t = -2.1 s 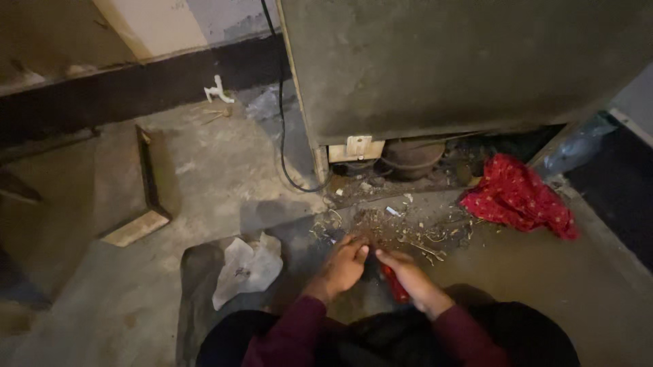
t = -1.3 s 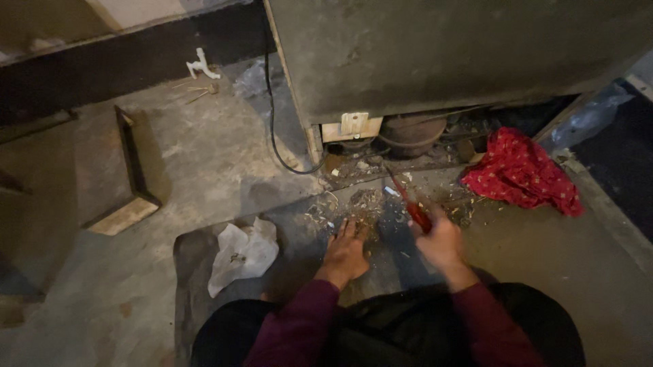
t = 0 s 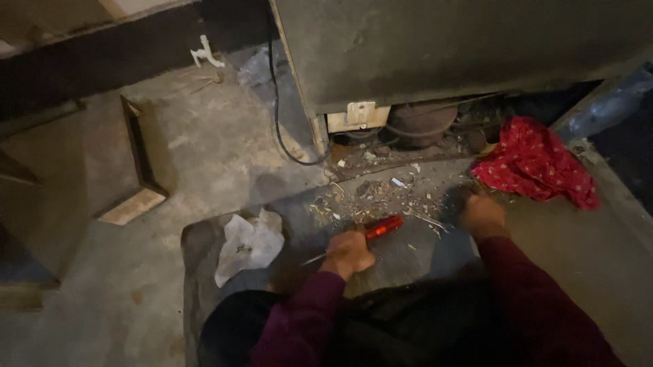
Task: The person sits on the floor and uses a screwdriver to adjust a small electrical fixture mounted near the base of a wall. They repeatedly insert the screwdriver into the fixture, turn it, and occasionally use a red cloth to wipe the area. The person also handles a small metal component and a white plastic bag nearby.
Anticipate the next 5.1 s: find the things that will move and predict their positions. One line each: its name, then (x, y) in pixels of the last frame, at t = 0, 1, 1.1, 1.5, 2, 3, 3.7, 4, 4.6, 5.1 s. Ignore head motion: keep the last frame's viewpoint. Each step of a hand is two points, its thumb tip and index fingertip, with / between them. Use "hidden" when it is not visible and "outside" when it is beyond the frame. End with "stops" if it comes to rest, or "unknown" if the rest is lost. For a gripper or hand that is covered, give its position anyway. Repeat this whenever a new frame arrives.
red-handled screwdriver: (369, 232) (377, 261) (363, 256) (362, 232) (347, 206) (352, 194) (355, 189) (355, 187) (355, 182) (355, 181)
rusty metal pliers: (459, 202) (419, 236) (394, 254) (400, 258) (404, 226) (390, 174) (391, 168) stops
left hand: (368, 254)/(358, 241) (366, 242)/(365, 237) (363, 248)/(365, 225) (366, 269)/(350, 247) (345, 228)/(339, 221) (351, 217)/(343, 214) (356, 212)/(346, 205) (355, 200)/(350, 203) (355, 204)/(346, 206) (355, 194)/(347, 201)
right hand: (467, 209)/(467, 201) (414, 240)/(411, 218) (401, 249)/(398, 228) (405, 247)/(398, 248) (406, 215)/(397, 213) (394, 173)/(389, 174) (392, 165)/(386, 175) (393, 165)/(386, 175) (393, 162)/(390, 174) (400, 165)/(390, 172)

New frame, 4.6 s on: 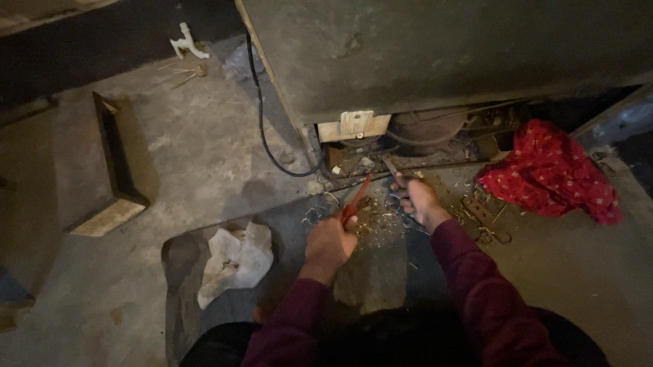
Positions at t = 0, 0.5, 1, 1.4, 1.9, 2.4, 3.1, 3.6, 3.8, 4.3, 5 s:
right hand: (399, 174)/(395, 188) (407, 179)/(396, 186) (398, 188)/(383, 193) (406, 188)/(392, 195) (403, 181)/(390, 187) (403, 183)/(390, 185) (411, 176)/(402, 186) (400, 179)/(390, 190) (406, 178)/(397, 189) (409, 174)/(406, 185) (391, 183)/(384, 190)

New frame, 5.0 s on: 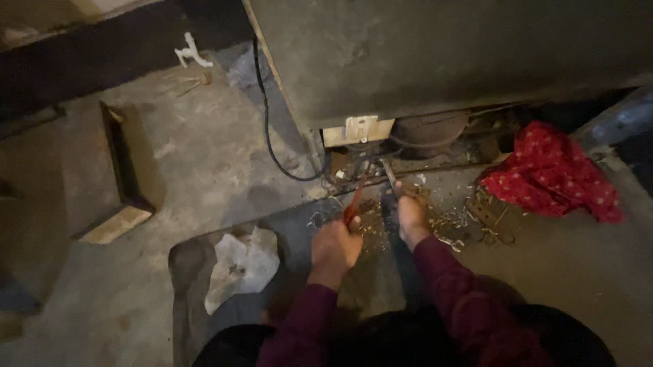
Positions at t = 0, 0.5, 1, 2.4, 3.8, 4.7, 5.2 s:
red-handled screwdriver: (354, 203) (349, 214) (360, 218) (347, 202) (364, 193) (332, 195) (340, 201)
rusty metal pliers: (392, 179) (432, 209) (431, 233) (406, 230) (403, 227) stops
left hand: (358, 225)/(346, 239) (353, 226)/(343, 236) (360, 230)/(350, 234) (331, 218)/(328, 214) (348, 222)/(344, 210) (330, 211)/(329, 212) (339, 215)/(330, 216)
right hand: (398, 188)/(390, 195) (434, 225)/(429, 218) (428, 238)/(431, 236) (409, 242)/(417, 241) (411, 242)/(412, 227) (408, 244)/(410, 231) (405, 246)/(416, 245)

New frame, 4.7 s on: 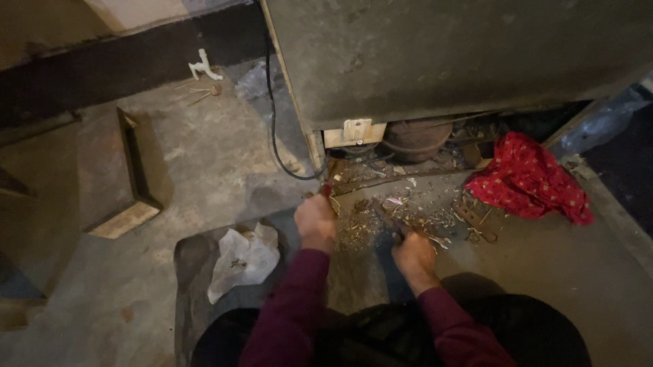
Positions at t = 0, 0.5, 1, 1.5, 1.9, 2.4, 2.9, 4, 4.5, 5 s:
red-handled screwdriver: (326, 190) (334, 195) (336, 190) (336, 195) (339, 192) (338, 192) (338, 193) (350, 222) (374, 230) (382, 233)
rusty metal pliers: (389, 221) (389, 223) (388, 223) (388, 223) (387, 225) (386, 222) (387, 224) (389, 233) (392, 234) (399, 236)
left hand: (325, 205)/(323, 206) (333, 207)/(325, 209) (332, 207)/(327, 197) (341, 214)/(334, 210) (342, 217)/(335, 217) (348, 217)/(335, 215) (347, 216)/(336, 213) (355, 243)/(345, 222) (373, 252)/(365, 224) (382, 255)/(375, 229)
right hand: (395, 236)/(398, 224) (394, 238)/(403, 238) (392, 236)/(401, 236) (392, 235)/(396, 226) (391, 239)/(396, 228) (391, 239)/(397, 234) (391, 238)/(396, 229) (394, 249)/(402, 246) (401, 251)/(400, 243) (399, 238)/(405, 230)

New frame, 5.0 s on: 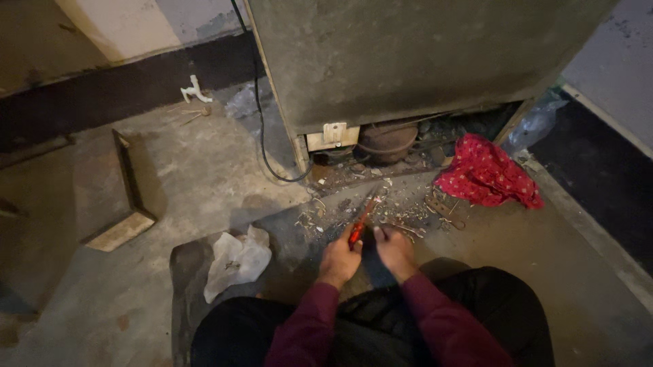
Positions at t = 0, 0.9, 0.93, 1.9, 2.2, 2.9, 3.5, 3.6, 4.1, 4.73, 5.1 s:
red-handled screwdriver: (359, 224) (435, 194) (436, 194) (437, 180) (437, 184) (443, 176) (439, 172) (437, 174) (439, 180) (441, 165) (443, 168)
right hand: (375, 231)/(381, 225) (439, 199)/(445, 197) (442, 198)/(447, 198) (437, 185)/(439, 175) (435, 195)/(444, 186) (438, 180)/(441, 176) (443, 183)/(446, 177) (442, 183)/(444, 179) (442, 190)/(446, 182) (447, 172)/(454, 164) (450, 170)/(457, 165)

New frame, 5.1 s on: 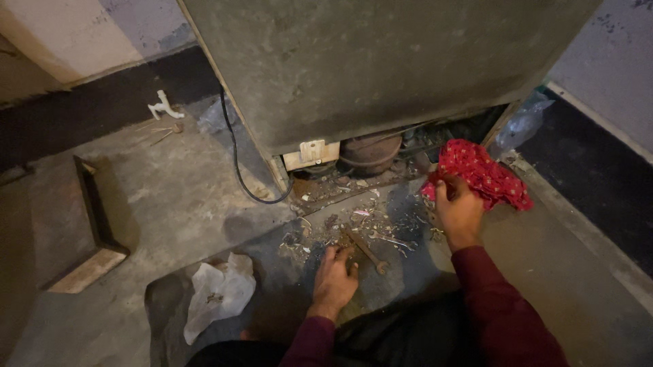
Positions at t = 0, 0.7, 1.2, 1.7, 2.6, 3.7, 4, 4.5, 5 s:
red-handled screwdriver: (433, 180) (422, 179) (424, 180) (423, 182) (425, 186) (427, 187) (429, 187) (422, 182) (419, 180)
left hand: (357, 266)/(351, 247) (361, 272)/(360, 254) (366, 274)/(363, 255) (370, 285)/(378, 265) (371, 279)/(371, 261) (369, 278)/(370, 260) (369, 276)/(370, 258) (371, 279)/(375, 259) (381, 298)/(387, 278)
right hand: (441, 183)/(447, 177) (423, 187)/(431, 177) (425, 190)/(432, 183) (424, 190)/(430, 183) (426, 191)/(434, 185) (431, 195)/(434, 187) (433, 193)/(438, 187) (423, 193)/(428, 182) (418, 192)/(424, 180)

